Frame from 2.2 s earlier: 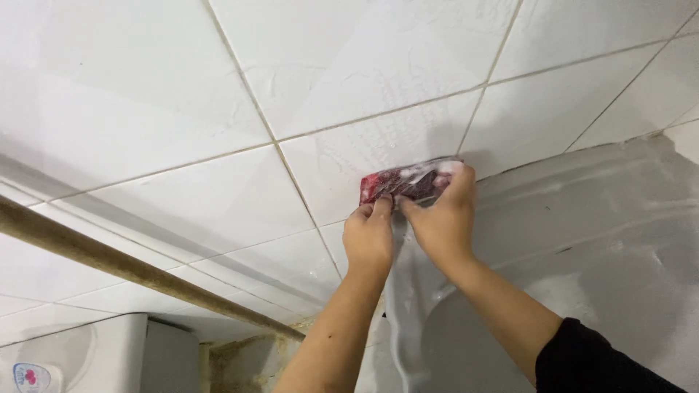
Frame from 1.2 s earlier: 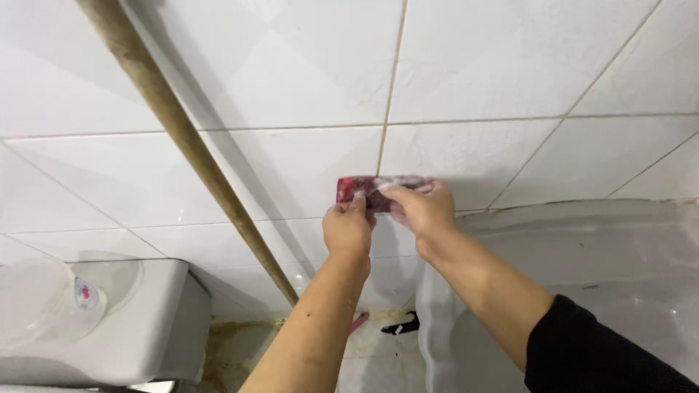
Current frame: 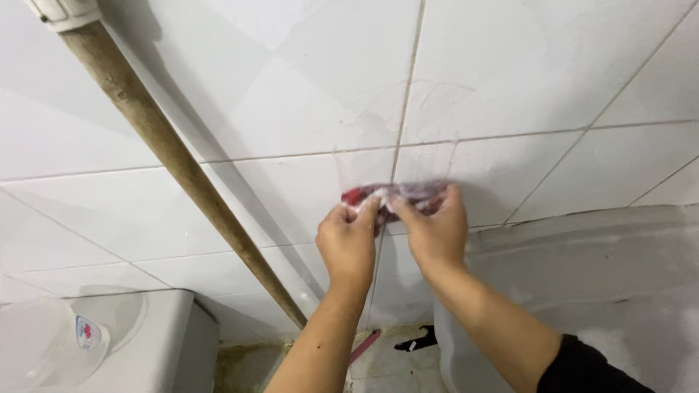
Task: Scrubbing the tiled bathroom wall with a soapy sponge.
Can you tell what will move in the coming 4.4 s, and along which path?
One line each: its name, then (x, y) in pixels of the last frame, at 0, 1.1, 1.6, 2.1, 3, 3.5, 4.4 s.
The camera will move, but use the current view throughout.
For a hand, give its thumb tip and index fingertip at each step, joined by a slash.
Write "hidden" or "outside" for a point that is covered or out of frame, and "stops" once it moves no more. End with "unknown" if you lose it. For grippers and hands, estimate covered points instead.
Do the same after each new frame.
red soapy sponge: (398, 202) (364, 106) (348, 168) (340, 236) (482, 207) (502, 130) (409, 215)
left hand: (375, 198)/(370, 228) (329, 83)/(320, 141) (320, 163)/(317, 197) (320, 239)/(324, 255) (458, 212)/(446, 232) (470, 128)/(462, 162) (382, 216)/(383, 239)
right hand: (396, 198)/(420, 192) (368, 88)/(414, 103) (354, 161)/(388, 172) (347, 235)/(375, 240) (489, 205)/(512, 210) (513, 121)/(548, 125) (419, 211)/(447, 219)

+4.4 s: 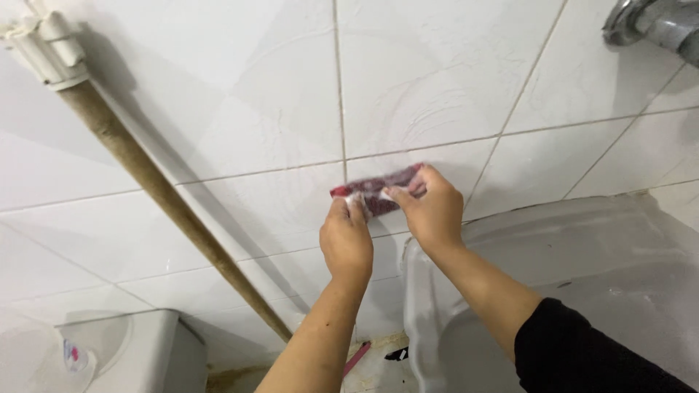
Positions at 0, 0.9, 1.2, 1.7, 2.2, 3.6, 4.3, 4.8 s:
red soapy sponge: (379, 191) (488, 37) outside (317, 71) (352, 88) outside outside outside
left hand: (356, 194)/(359, 215) (455, 31)/(446, 73) outside/(402, 9) (281, 76)/(282, 106) (324, 101)/(303, 115) (343, 1)/(315, 1) outside (451, 5)/outside
right hand: (387, 187)/(411, 192) (499, 31)/(532, 34) outside (333, 64)/(364, 59) (371, 86)/(398, 88) (400, 0)/(431, 4) outside outside

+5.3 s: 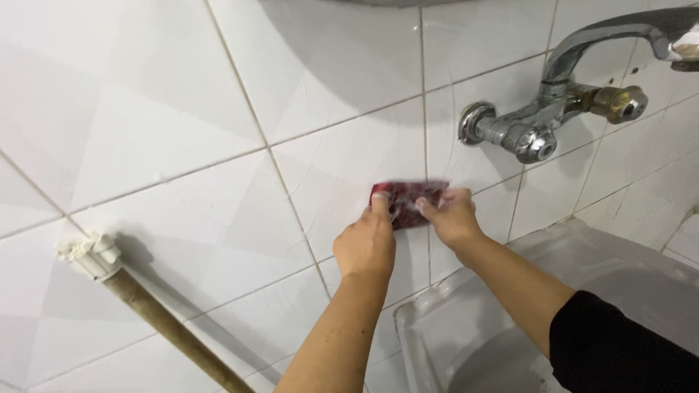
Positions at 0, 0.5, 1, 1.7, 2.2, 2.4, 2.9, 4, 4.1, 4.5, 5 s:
red soapy sponge: (410, 203) (387, 268) (401, 244) (408, 200) (407, 175) (426, 182) (425, 249) (474, 258) (483, 262) (511, 260) (570, 272)
left hand: (382, 219)/(378, 208) (366, 279)/(353, 271) (383, 250)/(368, 251) (407, 248)/(404, 205) (414, 229)/(405, 181) (427, 230)/(423, 185) (418, 290)/(418, 253) (466, 308)/(463, 268) (473, 326)/(466, 292) (526, 319)/(490, 290) (567, 289)/(530, 287)
right hand: (422, 198)/(447, 196) (400, 267)/(416, 260) (424, 243)/(423, 242) (419, 250)/(419, 198) (429, 227)/(418, 174) (435, 230)/(434, 181) (436, 309)/(433, 247) (486, 311)/(487, 251) (497, 323)/(493, 263) (535, 275)/(538, 246) (588, 259)/(569, 270)

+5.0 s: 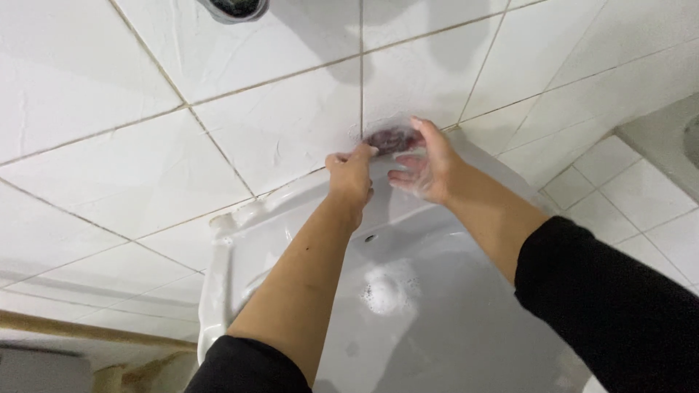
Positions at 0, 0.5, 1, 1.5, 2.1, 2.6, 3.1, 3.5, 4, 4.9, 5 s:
red soapy sponge: (393, 140) (425, 192) (459, 186) (456, 170) (419, 127) (371, 105) (356, 81) outside (359, 34) outside outside
left hand: (376, 153)/(355, 153) (414, 198)/(383, 200) (441, 189)/(436, 187) (439, 175)/(437, 174) (402, 133)/(387, 134) (360, 99)/(336, 122) (340, 84)/(333, 99) outside/(309, 9) (367, 69)/(333, 40) (340, 30)/outside (326, 45)/(291, 15)
right hand: (409, 125)/(405, 142) (451, 192)/(451, 182) (474, 187)/(470, 177) (472, 168)/(466, 161) (437, 120)/(439, 123) (386, 91)/(382, 95) (369, 69)/(369, 76) (366, 10)/outside (393, 81)/(379, 35) (359, 22)/outside (343, 39)/outside

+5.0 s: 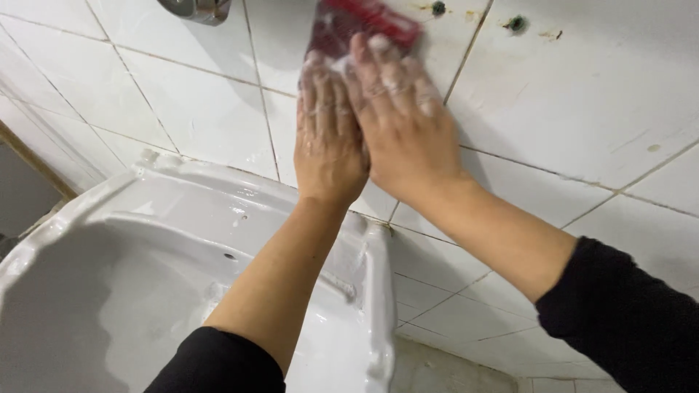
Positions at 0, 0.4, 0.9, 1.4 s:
red soapy sponge: (360, 39) (381, 156) (477, 158) (436, 86)
left hand: (357, 116)/(334, 70) (384, 208)/(364, 171) (471, 219)/(460, 173) (431, 157)/(414, 111)
right hand: (375, 121)/(354, 61) (397, 216)/(380, 171) (473, 221)/(474, 172) (430, 148)/(427, 98)

